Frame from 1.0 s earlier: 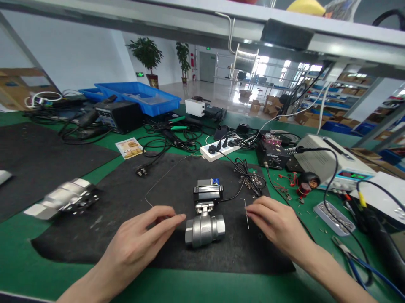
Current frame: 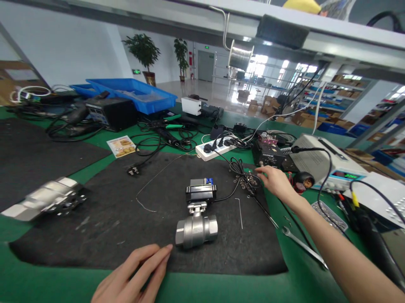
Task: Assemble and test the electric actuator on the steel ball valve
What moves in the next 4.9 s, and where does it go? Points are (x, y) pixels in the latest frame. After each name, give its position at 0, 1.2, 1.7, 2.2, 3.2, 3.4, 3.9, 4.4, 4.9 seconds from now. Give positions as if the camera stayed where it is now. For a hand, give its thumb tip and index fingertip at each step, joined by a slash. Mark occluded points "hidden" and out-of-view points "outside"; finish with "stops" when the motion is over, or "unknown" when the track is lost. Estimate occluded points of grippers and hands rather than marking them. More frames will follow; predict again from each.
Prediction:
small metal nut: (256, 171) (263, 171) (197, 281) hidden hidden hidden hidden hidden hidden
left hand: (159, 267)/(169, 249) (156, 264)/(166, 250) (186, 285)/(203, 275) (180, 222)/(188, 220) (184, 227)/(195, 217) stops
right hand: (261, 175)/(257, 172) (262, 173)/(263, 174) (186, 283)/(197, 278) (205, 222)/(208, 223) (201, 212)/(204, 217) (201, 212)/(203, 217) (203, 214)/(204, 220) (201, 215)/(203, 219) (204, 213)/(206, 220)

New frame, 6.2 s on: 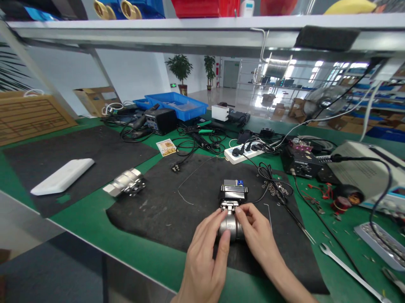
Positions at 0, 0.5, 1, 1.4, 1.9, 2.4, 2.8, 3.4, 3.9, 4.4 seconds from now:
silver combination wrench: (353, 274) (353, 274) (353, 274) (351, 269) (328, 235) (240, 210) (240, 212) (245, 221) (237, 212) (241, 213)
left hand: (225, 237)/(224, 213) (226, 236)/(225, 212) (231, 239)/(232, 219) (232, 231)/(244, 214) (224, 234)/(235, 211) (223, 237)/(232, 211) (223, 238)/(232, 210) (229, 242)/(232, 217) (232, 215)/(218, 192) (229, 211)/(225, 189)
right hand: (238, 208)/(235, 215) (240, 207)/(242, 209) (256, 213)/(254, 207) (348, 268)/(343, 262) (325, 243)/(318, 228) (246, 211)/(250, 213) (247, 213)/(257, 222) (255, 226)/(254, 220) (251, 214)/(251, 220) (248, 219)/(250, 226)

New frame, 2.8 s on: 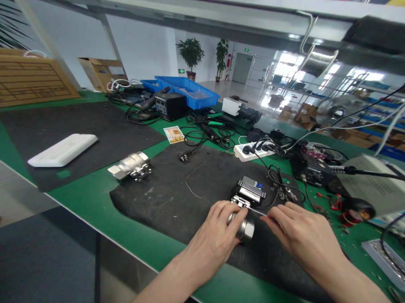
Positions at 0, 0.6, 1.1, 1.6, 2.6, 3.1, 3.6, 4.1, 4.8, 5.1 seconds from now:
steel ball valve with electric actuator: (244, 208) (245, 210) (245, 210) (248, 207) (246, 210) (242, 217) (244, 212) (241, 213) (244, 214) (245, 209)
silver combination wrench: (265, 215) (268, 225) (259, 215) (257, 213) (276, 221) (257, 216) (244, 212) (248, 209) (254, 204) (256, 201)
left hand: (235, 237)/(249, 211) (242, 242)/(249, 217) (248, 215)/(234, 190) (244, 211)/(240, 187) (232, 205)/(234, 209) (240, 226)/(240, 207) (254, 252)/(239, 208) (255, 255)/(239, 212) (255, 251)/(238, 214) (255, 251)/(239, 213)
right hand: (266, 216)/(276, 227) (273, 230)/(270, 223) (268, 217)/(268, 224) (261, 221)/(262, 228) (279, 213)/(283, 201) (226, 184)/(219, 172) (256, 209)/(261, 207) (231, 193)/(225, 186) (236, 195)/(233, 196) (259, 210)/(258, 208)

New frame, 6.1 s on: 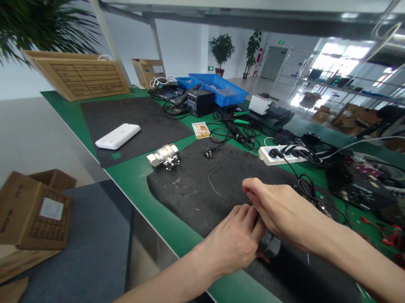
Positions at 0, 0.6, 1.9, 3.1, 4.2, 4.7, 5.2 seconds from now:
steel ball valve with electric actuator: (268, 234) (268, 218) hidden (269, 217) (272, 218) (273, 220) (275, 222)
silver combination wrench: hidden (293, 223) hidden (300, 221) (287, 234) (310, 243) (346, 274)
left hand: (269, 251)/(262, 224) (271, 258)/(261, 221) unknown
right hand: (255, 202)/(248, 200) (285, 224)/(283, 223) (241, 184)/(254, 204) (300, 225)/(288, 220) (294, 231)/(305, 248) (339, 270)/(340, 272) outside/(364, 285)

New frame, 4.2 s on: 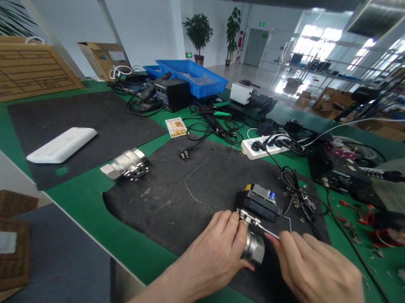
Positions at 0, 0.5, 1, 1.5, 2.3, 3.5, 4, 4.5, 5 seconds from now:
steel ball valve with electric actuator: (254, 222) (254, 228) (255, 231) (256, 234) (287, 261) (376, 301) (316, 235) (317, 233) (335, 252)
silver combination wrench: (272, 234) (295, 241) (329, 259) (339, 275) (348, 288) stops
bundled black actuator cable: (294, 187) (294, 187) (294, 187) (294, 187) (294, 187) (272, 169) (261, 175) stops
left hand: (254, 268)/(245, 224) (258, 278)/(252, 236) (258, 283)/(251, 237) (256, 285)/(246, 235) (266, 294)/(296, 275) (258, 180)/(268, 178) (283, 214)/(282, 177) (328, 234)/(306, 181) (331, 276)/(322, 197)
right hand: (276, 239)/(289, 257) (324, 276)/(325, 277) (347, 294)/(346, 273) outside/(362, 288) (315, 243)/(297, 214) outside/(369, 214) (331, 233)/(327, 200) (379, 240)/(345, 196) (369, 255)/(363, 246)

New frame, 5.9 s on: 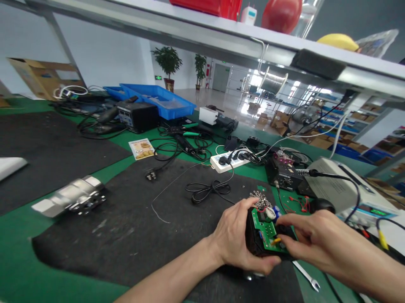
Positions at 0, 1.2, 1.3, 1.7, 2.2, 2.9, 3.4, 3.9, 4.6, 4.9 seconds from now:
steel ball valve with electric actuator: (266, 240) (277, 253) (279, 254) (280, 255) (278, 257) (278, 256) (279, 258) (272, 244) (258, 220) (262, 223)
left hand: (278, 267)/(261, 201) (278, 235)/(268, 231) (280, 236)/(269, 234) (280, 238)/(270, 234) (278, 242)/(271, 234) (280, 241)/(273, 235) (288, 244)/(278, 244) (288, 224)/(265, 185) (264, 210)/(254, 194) (268, 219)/(257, 194)
right hand: (279, 237)/(285, 245) (269, 262)/(276, 211) (270, 263)/(276, 212) (273, 265)/(280, 214) (271, 263)/(278, 213) (273, 263)/(278, 213) (272, 263)/(279, 213) (278, 245)/(280, 207) (279, 188)/(272, 184) (274, 193)/(268, 193)

